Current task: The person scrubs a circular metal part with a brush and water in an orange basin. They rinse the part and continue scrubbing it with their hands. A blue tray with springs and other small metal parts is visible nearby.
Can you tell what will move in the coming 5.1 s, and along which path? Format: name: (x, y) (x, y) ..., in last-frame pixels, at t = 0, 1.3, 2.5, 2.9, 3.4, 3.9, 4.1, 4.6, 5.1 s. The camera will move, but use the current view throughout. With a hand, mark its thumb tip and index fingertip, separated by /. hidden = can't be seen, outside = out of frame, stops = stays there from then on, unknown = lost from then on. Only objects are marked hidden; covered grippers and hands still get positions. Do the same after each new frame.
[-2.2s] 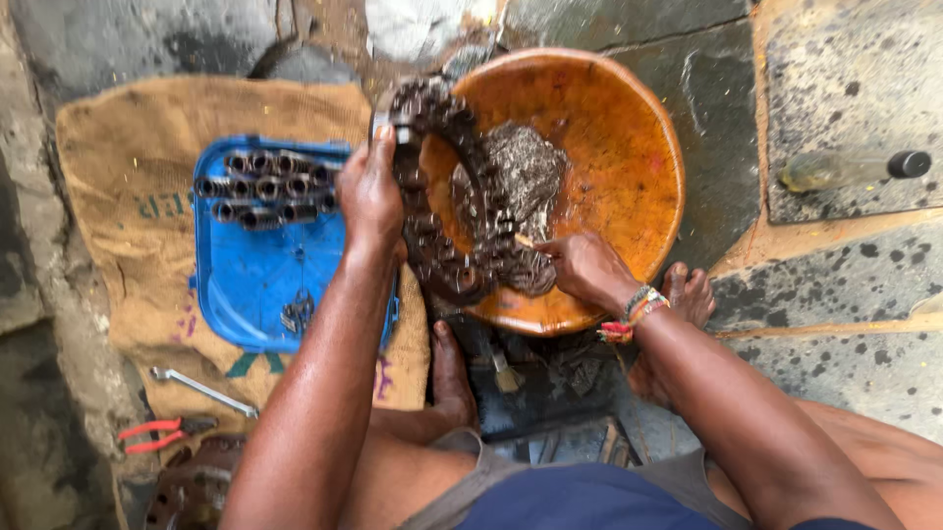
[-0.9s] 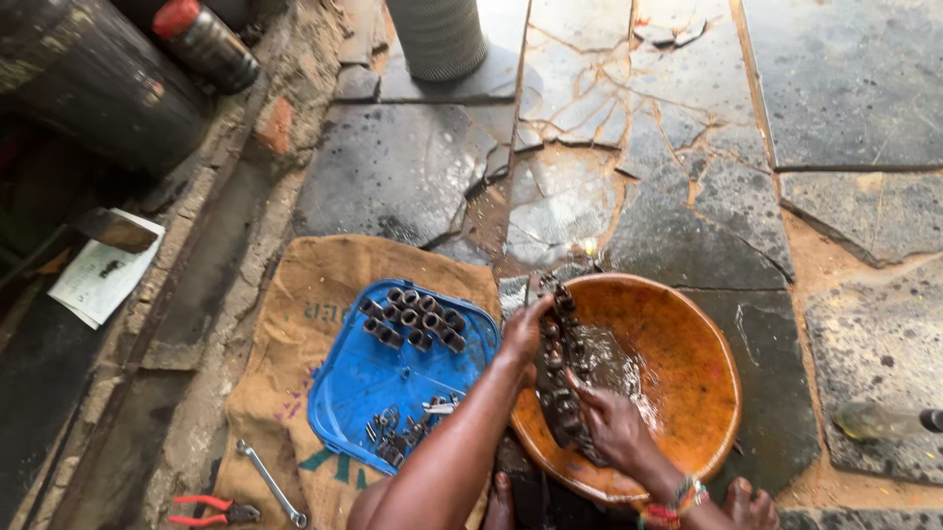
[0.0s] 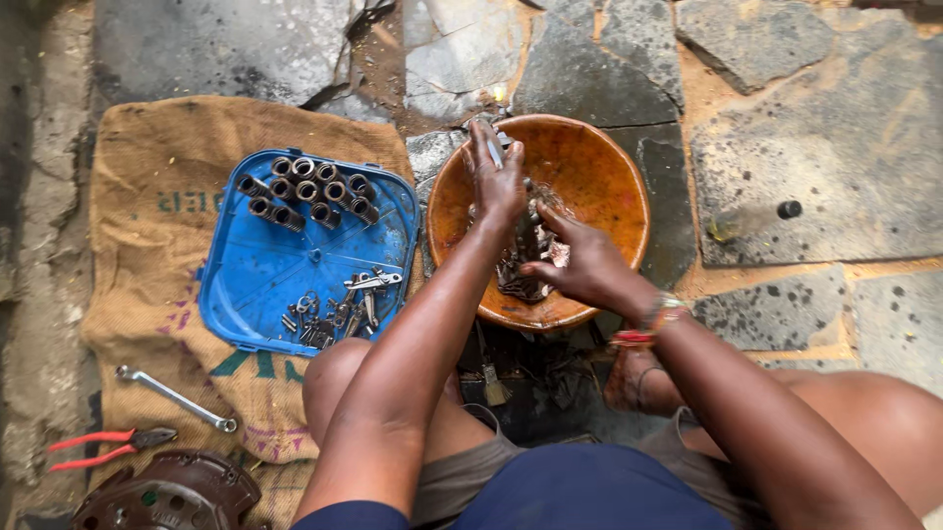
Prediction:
metal ring clutch plate: (504, 213) (544, 200) (515, 181) (514, 185) (518, 184) (530, 168) stops
small dark sandpaper piece: hidden (637, 251) (637, 251) (626, 254) (597, 153) hidden hidden hidden hidden
left hand: (521, 145)/(469, 117) (557, 194)/(529, 161) (506, 137)/(482, 145) (492, 137)/(477, 157) (484, 129)/(480, 128) (502, 116)/(499, 121) (502, 120)/(497, 125) (495, 128)/(489, 133) (497, 120)/(495, 122)
right hand: (527, 271)/(545, 202) (591, 287)/(625, 264) (646, 263)/(643, 264) (620, 260)/(627, 258) (585, 168)/(586, 165) (520, 149)/(517, 144) (533, 121)/(528, 125) (532, 123)/(538, 127) (520, 159)/(523, 155)

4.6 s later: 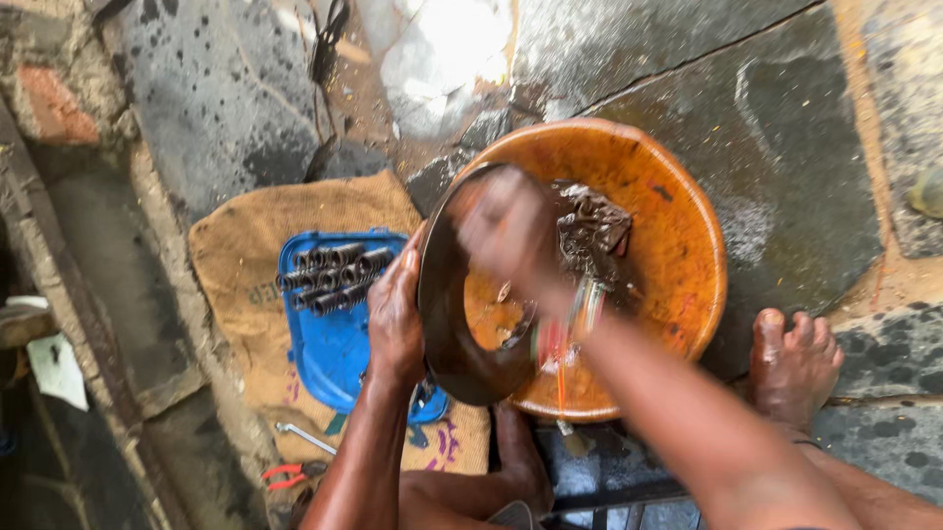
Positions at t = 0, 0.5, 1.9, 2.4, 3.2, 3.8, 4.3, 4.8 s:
small dark sandpaper piece: hidden hidden hidden (506, 185) (497, 212) (455, 244) (491, 197) hidden
left hand: (411, 259)/(427, 231) (409, 247)/(426, 218) (406, 251)/(420, 221) (404, 257)/(424, 230) (403, 246)/(426, 223) (405, 239)/(425, 213) stops
right hand: (466, 215)/(479, 215) (457, 296)/(457, 290) (436, 266)/(436, 258) (490, 176)/(492, 172) (502, 211)/(501, 206) (456, 273)/(459, 237) (476, 215)/(476, 191) (459, 292)/(452, 245)

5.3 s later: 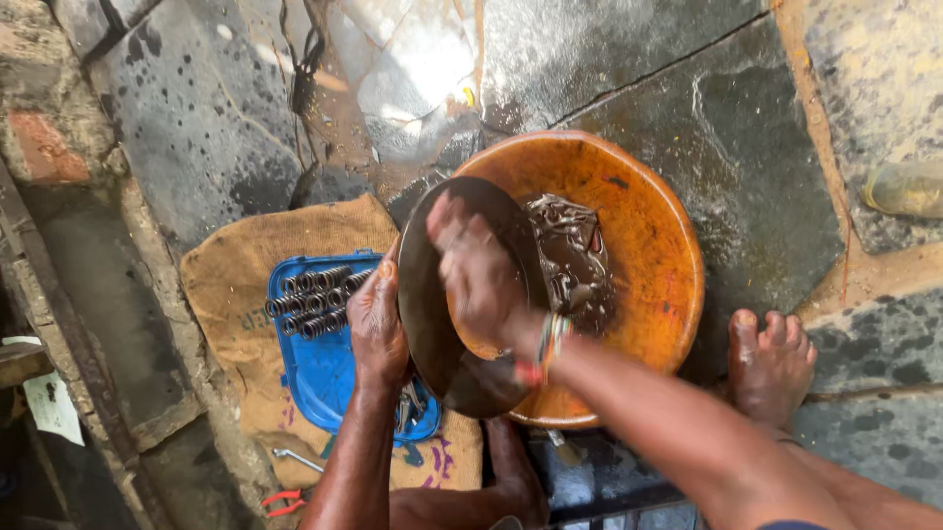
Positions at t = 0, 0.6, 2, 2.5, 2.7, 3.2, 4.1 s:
right hand: (470, 227)/(458, 186) (438, 274)/(427, 260) (442, 255)/(426, 213) (438, 329)/(408, 292) (446, 272)/(424, 227) (476, 260)/(449, 204) (521, 257)/(516, 235)

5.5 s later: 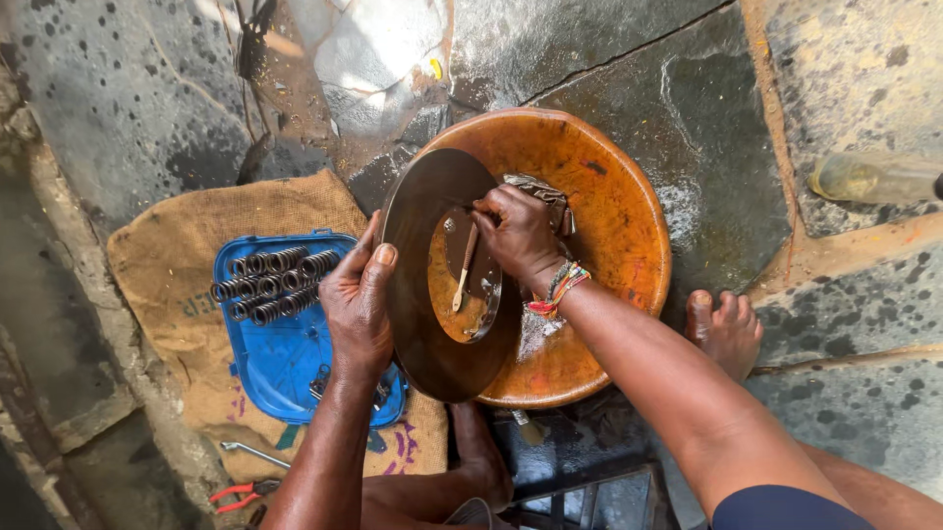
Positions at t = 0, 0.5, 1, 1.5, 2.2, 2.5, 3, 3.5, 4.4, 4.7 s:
metal ring clutch plate: (452, 275) (446, 269) (448, 261) (433, 265) (425, 266) (423, 266) (434, 272) (429, 273) (453, 266) (451, 277)
small dark sandpaper piece: (480, 212) (487, 199) (491, 243) (495, 292) hidden hidden hidden hidden hidden hidden
left hand: (390, 258)/(382, 223) (396, 248)/(390, 214) (420, 232)/(402, 188) (430, 234)/(412, 192) (417, 237)/(403, 191) (412, 236)/(398, 193) (429, 242)/(418, 198) (428, 242)/(416, 195) (419, 227)/(406, 191) (439, 230)/(403, 189)
right hand: (477, 219)/(486, 214) (494, 230)/(509, 237) (503, 251)/(517, 259) (496, 303)/(490, 279) (508, 273)/(477, 265) (499, 318)/(471, 305) (545, 297)/(508, 277) (496, 320)/(478, 304) (474, 314)/(466, 316) (538, 253)/(525, 254)

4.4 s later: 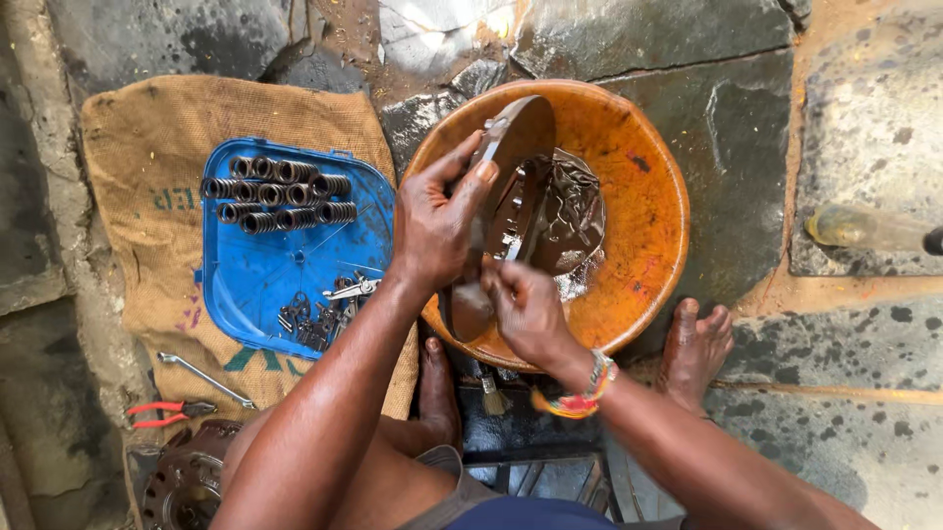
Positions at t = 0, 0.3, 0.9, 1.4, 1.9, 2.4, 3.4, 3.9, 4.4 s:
metal ring clutch plate: (502, 218) (499, 227) (509, 221) (533, 240) (536, 242) (532, 240) (523, 243) (533, 235) (532, 231)
left hand: (490, 169)/(477, 133) (514, 176)/(476, 131) (444, 228)/(442, 167) (473, 252)/(462, 242) (477, 275)/(450, 266) (461, 266)/(455, 261) (530, 269)/(524, 246) (467, 197)/(474, 186) (503, 213)/(490, 166)
right hand: (493, 275)/(485, 274) (560, 234)/(547, 232) (614, 245)/(602, 242) (633, 236)/(628, 233) (634, 237)/(629, 245) (627, 255)/(624, 247) (536, 256)/(536, 243) (599, 220)/(609, 204) (541, 232)/(592, 173)

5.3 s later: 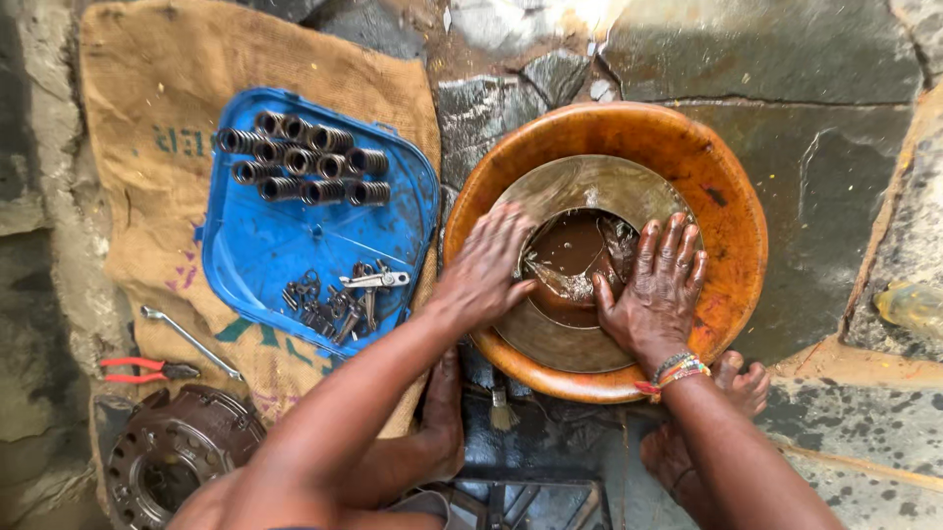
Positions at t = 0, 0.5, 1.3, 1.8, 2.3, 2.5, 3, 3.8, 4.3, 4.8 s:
left hand: (537, 284)/(524, 213) (540, 278)/(525, 209) (533, 272)/(523, 203) (552, 236)/(542, 180) (596, 242)/(579, 171) (542, 256)/(525, 187) (568, 225)/(563, 170) (552, 246)/(555, 185) (552, 246)/(550, 187) (590, 233)/(584, 171)

